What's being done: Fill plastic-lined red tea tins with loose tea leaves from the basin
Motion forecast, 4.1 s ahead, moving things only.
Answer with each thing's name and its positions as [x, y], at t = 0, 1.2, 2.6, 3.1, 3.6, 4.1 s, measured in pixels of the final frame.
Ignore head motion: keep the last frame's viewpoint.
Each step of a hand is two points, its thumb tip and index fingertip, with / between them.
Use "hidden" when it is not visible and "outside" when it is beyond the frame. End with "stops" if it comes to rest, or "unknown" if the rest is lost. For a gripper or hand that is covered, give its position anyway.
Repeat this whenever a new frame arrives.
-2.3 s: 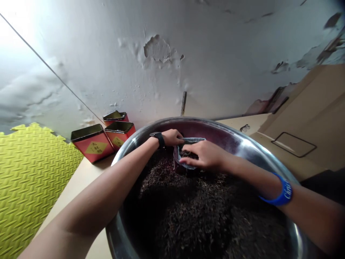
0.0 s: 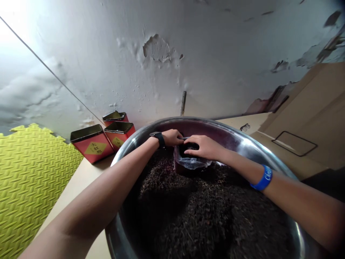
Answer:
handful of dark tea leaves: hidden hidden hidden [185, 189] [187, 186] [193, 145]
right hand: [186, 151]/[183, 145] [186, 150]/[190, 158] [183, 157]/[193, 163] [183, 199]/[178, 190] [187, 192]/[179, 197] [195, 139]/[184, 137]

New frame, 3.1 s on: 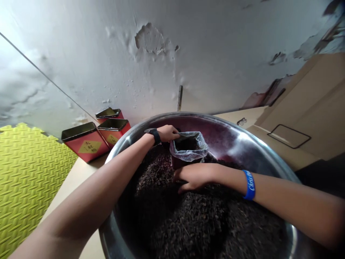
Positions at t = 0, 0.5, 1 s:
handful of dark tea leaves: [182, 185] [183, 182] [189, 140]
right hand: [179, 194]/[175, 186] [183, 189]/[174, 193] [191, 134]/[180, 133]

